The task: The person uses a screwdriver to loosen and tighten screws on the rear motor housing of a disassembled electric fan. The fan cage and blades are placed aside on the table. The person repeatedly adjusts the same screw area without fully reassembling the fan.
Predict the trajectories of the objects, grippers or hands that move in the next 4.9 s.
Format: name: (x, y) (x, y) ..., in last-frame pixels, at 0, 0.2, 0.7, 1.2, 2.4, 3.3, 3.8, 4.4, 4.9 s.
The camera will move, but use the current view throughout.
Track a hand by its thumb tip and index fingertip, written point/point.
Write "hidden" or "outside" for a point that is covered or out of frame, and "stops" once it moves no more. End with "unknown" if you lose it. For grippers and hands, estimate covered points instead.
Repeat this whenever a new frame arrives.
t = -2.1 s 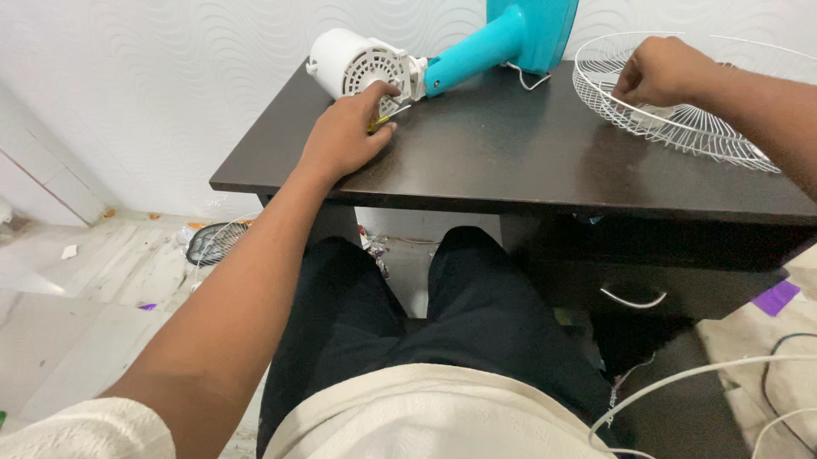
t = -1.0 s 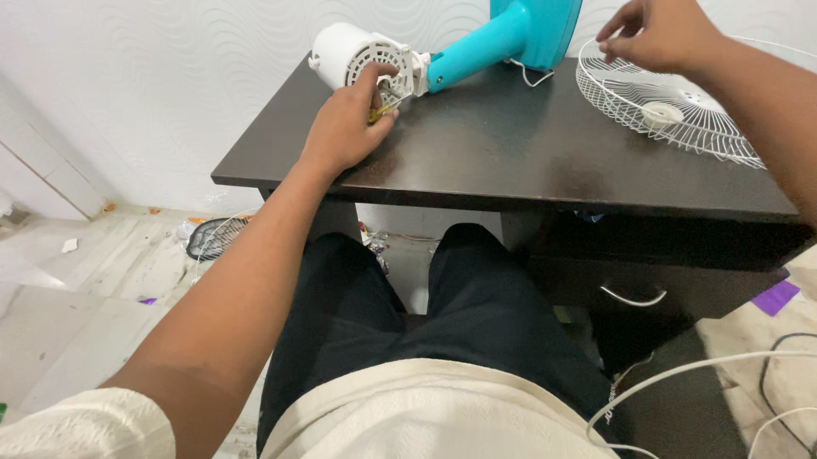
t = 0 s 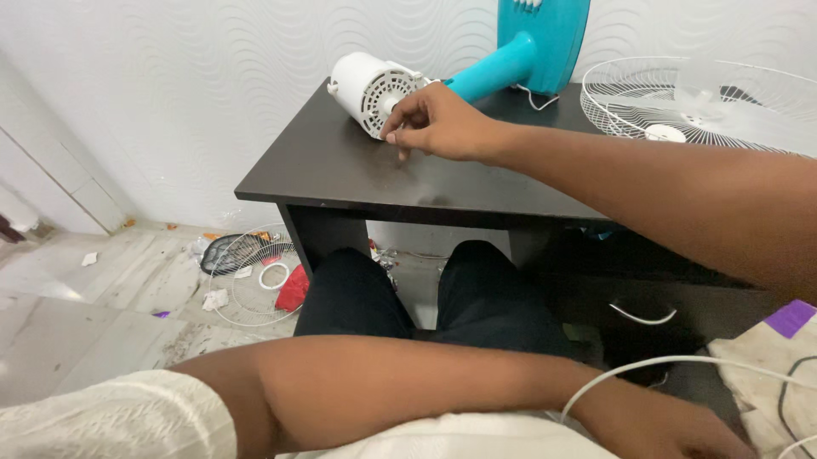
yellow-handled screwdriver: (594, 311) (582, 330) (702, 420) hidden (439, 99) (424, 127) (434, 122) (437, 125) (430, 122)
left hand: outside (614, 323)/(635, 368) (711, 457)/outside outside (385, 43)/(371, 22) (381, 61)/(354, 45) (393, 53)/(366, 46) (391, 61)/(362, 54) (392, 64)/(367, 59)
right hand: (392, 141)/(384, 142) (419, 131)/(412, 133) (439, 123)/(431, 126) (364, 154)/(352, 158) (439, 118)/(434, 117) (435, 127)/(433, 132) (437, 124)/(438, 128) (437, 126)/(439, 121) (435, 130)/(427, 115)

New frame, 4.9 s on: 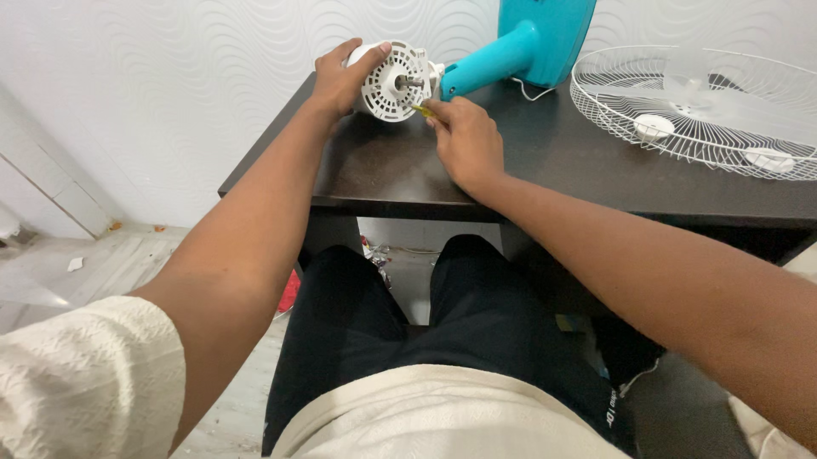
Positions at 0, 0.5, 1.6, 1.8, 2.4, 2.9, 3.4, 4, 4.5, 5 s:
right hand: (430, 120)/(422, 104) (424, 108)/(430, 113) (425, 116)/(427, 107) (423, 115)/(424, 105) (418, 114)/(424, 107) (420, 115)/(424, 112) (421, 108)/(432, 117) (422, 120)/(417, 107) (414, 119)/(422, 123) (410, 120)/(424, 129)

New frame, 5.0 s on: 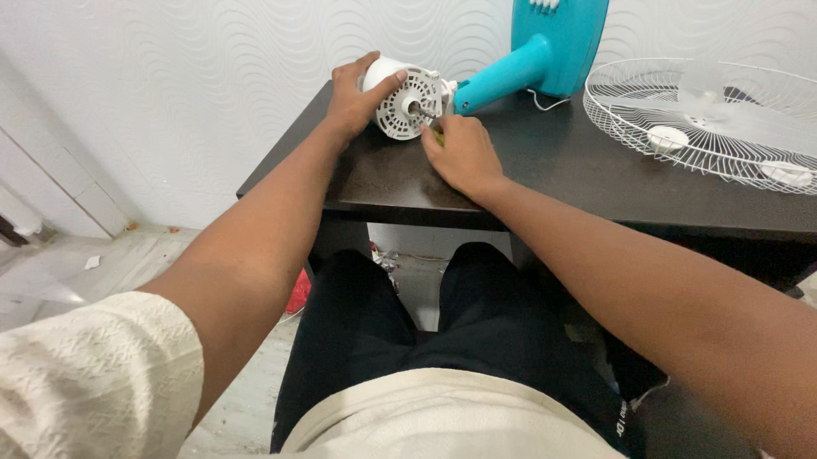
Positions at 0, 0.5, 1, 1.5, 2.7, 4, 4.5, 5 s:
yellow-handled screwdriver: (435, 133) (429, 132) (440, 134) (436, 139) (446, 143) (447, 145) (450, 143) (442, 143)
left hand: (402, 79)/(376, 58) (367, 67)/(340, 68) (408, 135)/(406, 145) (429, 130)/(429, 136) (442, 132)/(441, 149) stops
right hand: (421, 130)/(435, 138) (436, 135)/(434, 129) (440, 142)/(436, 123) (429, 145)/(441, 122) (450, 151)/(452, 137) (445, 154)/(453, 134) (447, 153)/(458, 140) (454, 148)/(450, 138)

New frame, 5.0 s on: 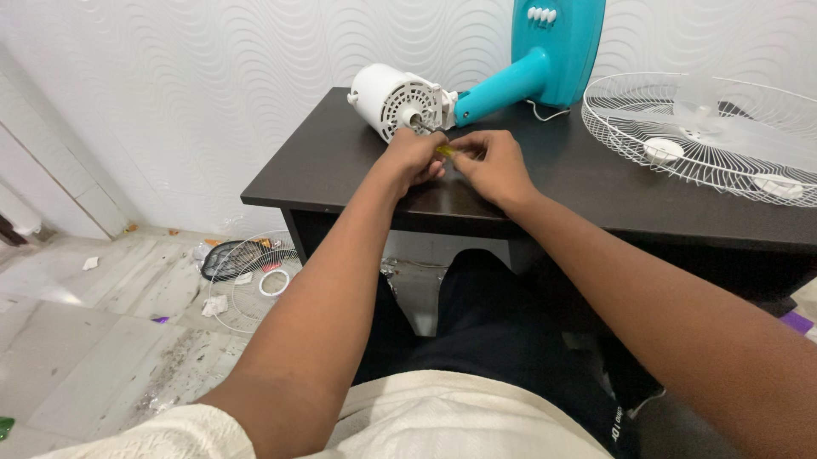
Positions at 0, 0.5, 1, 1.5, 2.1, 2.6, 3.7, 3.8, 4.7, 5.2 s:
left hand: (443, 140)/(440, 152) (438, 140)/(440, 154) (439, 140)/(438, 152) (438, 141)/(439, 152) (438, 141)/(439, 151) (445, 136)/(441, 149) (439, 140)/(440, 151) (440, 141)/(442, 152) (447, 134)/(457, 148) (445, 131)/(451, 152)

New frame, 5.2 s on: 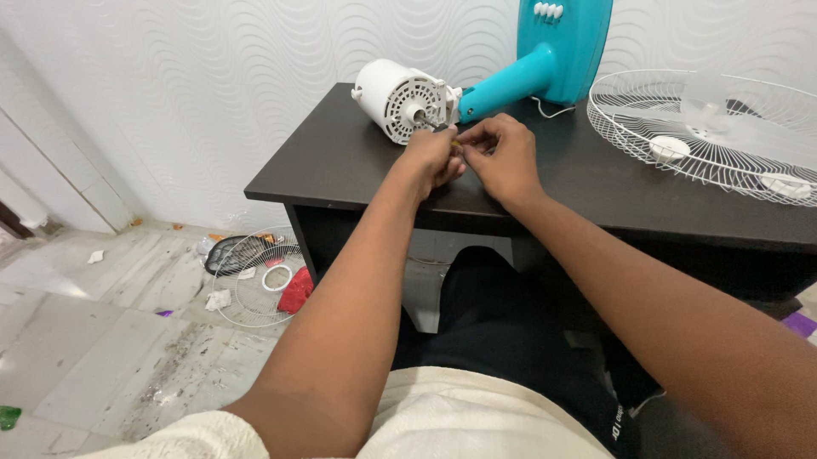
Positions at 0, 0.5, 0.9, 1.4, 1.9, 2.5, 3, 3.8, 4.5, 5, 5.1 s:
yellow-handled screwdriver: (456, 145) (453, 143) (460, 142) (453, 140) (452, 141) (390, 79) (361, 102) (365, 105) stops
left hand: (452, 127)/(458, 149) (448, 133)/(458, 146) (456, 124)/(465, 145) (452, 133)/(462, 147) (446, 130)/(459, 148) (397, 94)/(403, 114) (395, 112)/(368, 105) (391, 114)/(373, 123) stops
right hand: (463, 147)/(465, 137) (466, 140)/(467, 140) (464, 147)/(467, 135) (464, 144)/(466, 138) (465, 142)/(460, 142) (461, 150)/(461, 142) (423, 132)/(431, 132) (414, 132)/(426, 129) stops

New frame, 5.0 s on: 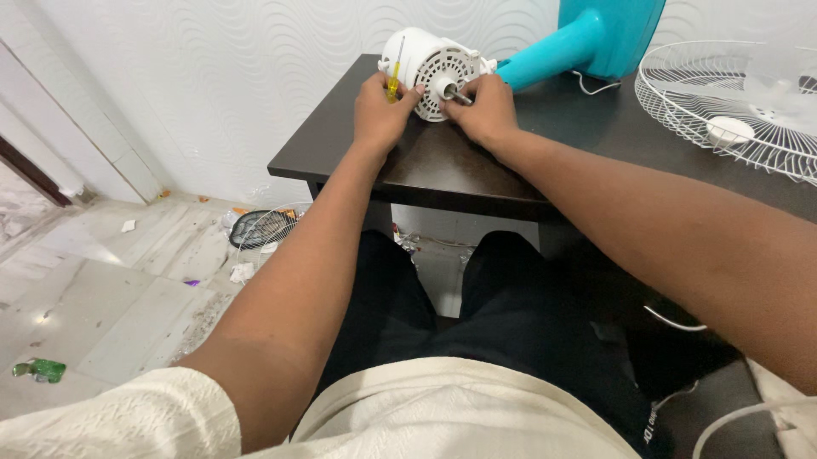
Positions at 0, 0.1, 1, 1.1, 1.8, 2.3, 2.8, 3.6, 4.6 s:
yellow-handled screwdriver: (394, 80) (394, 80) (396, 79) (397, 78) (485, 93) (599, 123) (607, 134) (607, 131) (562, 93)
teal fan body with white motor housing: (516, 69) (516, 69) (518, 69) (519, 68) (532, 67) stops
left hand: (421, 88)/(400, 97) (421, 88)/(400, 97) (422, 87)/(401, 97) (422, 87)/(402, 96) (500, 105)/(480, 95) (602, 144)/(586, 123) (601, 150)/(592, 129) (604, 150)/(593, 129) (571, 109)/(557, 109)
right hand: (442, 105)/(460, 105) (444, 105)/(459, 105) (448, 107)/(460, 103) (450, 108)/(462, 103) (560, 115)/(555, 104) (736, 68)/(738, 59) (700, 93)/(702, 84) (700, 77)/(698, 68) (586, 124)/(577, 115)

